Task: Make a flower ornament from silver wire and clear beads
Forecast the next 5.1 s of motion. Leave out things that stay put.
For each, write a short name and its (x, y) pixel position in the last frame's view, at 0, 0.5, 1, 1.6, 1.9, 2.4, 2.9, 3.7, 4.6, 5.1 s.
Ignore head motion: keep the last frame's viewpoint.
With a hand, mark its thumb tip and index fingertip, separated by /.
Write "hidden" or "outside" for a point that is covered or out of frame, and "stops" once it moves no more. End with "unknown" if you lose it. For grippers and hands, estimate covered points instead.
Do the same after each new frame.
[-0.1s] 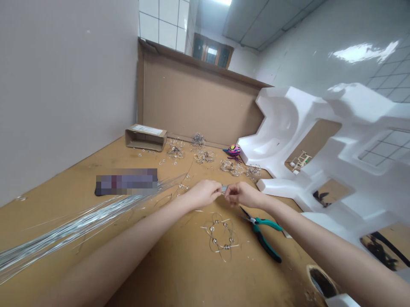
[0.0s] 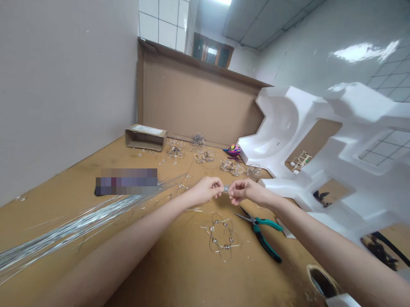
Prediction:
green-handled needle-nose pliers: (258, 224) (258, 224) (258, 224) (258, 224) (258, 224) (258, 224) (260, 226) (275, 208) (272, 204) (272, 205)
short silver wire piece: (226, 190) (232, 187) (232, 188) (234, 190) (236, 192) (238, 195) (234, 196) (236, 201) stops
left hand: (223, 189)/(223, 192) (233, 186)/(229, 188) (233, 186)/(231, 190) (237, 189)/(232, 190) (239, 192)/(235, 195) (239, 196)/(235, 197) (236, 193)/(234, 198) (237, 197)/(233, 202) (239, 200)/(234, 205) (241, 197)/(236, 201)
right hand: (229, 194)/(229, 196) (235, 187)/(237, 189) (236, 191)/(236, 192) (238, 191)/(240, 193) (236, 197)/(239, 193) (241, 202)/(238, 197) (268, 243)/(258, 219) (275, 208)/(270, 198) (274, 203)/(267, 194) (282, 211)/(272, 206)

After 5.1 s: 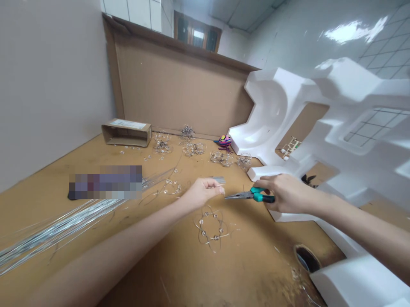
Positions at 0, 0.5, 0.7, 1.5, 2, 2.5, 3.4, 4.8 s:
green-handled needle-nose pliers: (258, 194) (268, 194) (269, 190) (254, 191) (254, 192) (254, 192) (253, 194) (250, 209)
left hand: (227, 189)/(223, 193) (225, 194)/(218, 196) (224, 191)/(216, 194) (224, 188)/(216, 192) (224, 189)/(217, 193) (225, 190)/(215, 193) (224, 192)/(214, 195) (220, 196)/(217, 201)
right hand: (269, 199)/(258, 195) (282, 198)/(273, 199) (278, 195)/(268, 188) (261, 189)/(253, 180) (260, 189)/(253, 181) (261, 188)/(252, 182) (259, 191)/(251, 185) (236, 193)/(230, 195)

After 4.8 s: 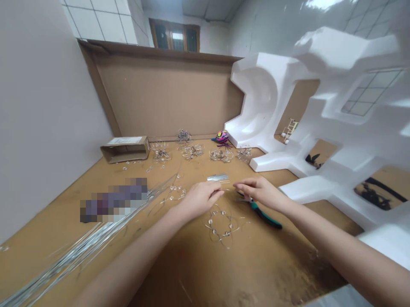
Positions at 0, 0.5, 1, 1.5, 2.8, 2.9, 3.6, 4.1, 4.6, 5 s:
silver wire ring with clear beads: (220, 224) (220, 224) (220, 224) (219, 223) (218, 224) (218, 224) (221, 226) (216, 230) (206, 222) (214, 216)
short silver wire piece: (228, 189) (227, 188) (224, 199) (221, 201) (221, 205) (221, 205) (221, 203) (218, 203) hidden hidden
left hand: (223, 193)/(221, 199) (221, 192)/(217, 198) (217, 214)/(211, 212) (215, 210)/(213, 214) (216, 211)/(216, 211) (216, 211)/(216, 211) (218, 206)/(220, 205) (215, 204)/(215, 208) (208, 197)/(206, 202) (210, 196)/(207, 199)
right hand: (238, 188)/(234, 191) (230, 189)/(229, 193) (228, 199)/(225, 202) (228, 199)/(226, 204) (229, 205)/(224, 209) (228, 204)/(225, 209) (224, 203)/(223, 207) (223, 199)/(220, 204) (214, 227)/(213, 224) (227, 208)/(222, 211)

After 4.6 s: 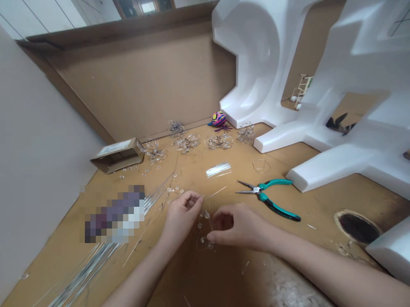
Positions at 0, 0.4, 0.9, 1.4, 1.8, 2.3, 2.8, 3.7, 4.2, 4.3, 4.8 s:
silver wire ring with clear beads: (206, 226) (215, 219) (218, 212) (219, 213) (218, 212) (221, 217) (221, 223) (217, 224) stops
left hand: (204, 198)/(203, 203) (205, 198)/(203, 201) (208, 203)/(211, 202) (210, 213)/(218, 209) (211, 215)/(217, 210) (212, 209)/(214, 214) (212, 205)/(214, 209) (211, 204)/(213, 209) (206, 200)/(208, 206) stops
right hand: (212, 236)/(214, 229) (228, 207)/(224, 211) (225, 204)/(227, 206) (227, 205)/(227, 207) (227, 206)/(227, 208) (223, 206)/(223, 209) (222, 206)/(222, 212) (218, 207)/(222, 212) stops

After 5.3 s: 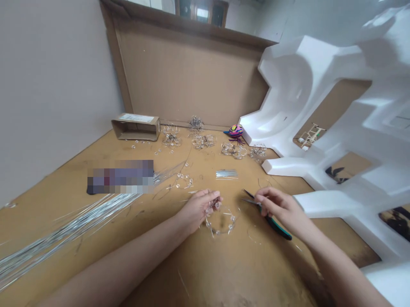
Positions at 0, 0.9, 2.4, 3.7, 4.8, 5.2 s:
green-handled needle-nose pliers: (268, 214) (284, 205) (283, 222) (275, 230) (284, 225) (272, 221)
silver wire ring with clear beads: (220, 221) (223, 223) (226, 232) (225, 234) (228, 227) (231, 229)
short silver wire piece: (228, 201) (230, 207) (233, 219) hidden hidden hidden
left hand: (221, 193)/(217, 197) (227, 197)/(224, 204) (234, 205)/(230, 210) (235, 207)/(231, 212) (228, 199)/(228, 209) (233, 204)/(230, 212)
right hand: (255, 198)/(255, 201) (296, 218)/(283, 210) (296, 230)/(288, 223) (288, 240)/(286, 242) (295, 234)/(292, 232) (279, 227)/(281, 227)

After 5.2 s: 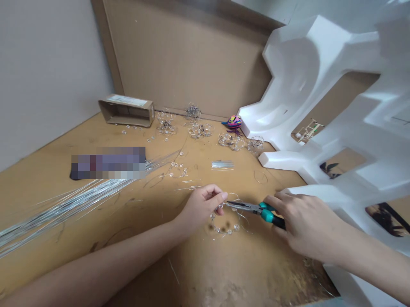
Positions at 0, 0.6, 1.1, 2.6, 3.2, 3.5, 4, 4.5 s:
green-handled needle-nose pliers: (266, 212) (265, 217) (275, 212) (272, 215) (277, 212) (265, 215) (267, 206) (267, 206)
silver wire ring with clear beads: (225, 219) (223, 221) (231, 211) (229, 213) (225, 202) (230, 209) (228, 211) (230, 214)
left hand: (228, 194)/(225, 202) (228, 194)/(228, 209) (231, 200)/(231, 212) (228, 200)/(230, 206) (216, 184)/(221, 192) (219, 187)/(223, 197) (222, 189)/(226, 199) (228, 196)/(225, 200)
right hand: (273, 218)/(275, 218) (273, 223)/(278, 224) (283, 219)/(285, 218) (281, 221)/(281, 217) (285, 220)/(281, 216) (266, 217)/(267, 214) (257, 201)/(251, 198) (235, 189)/(234, 197)

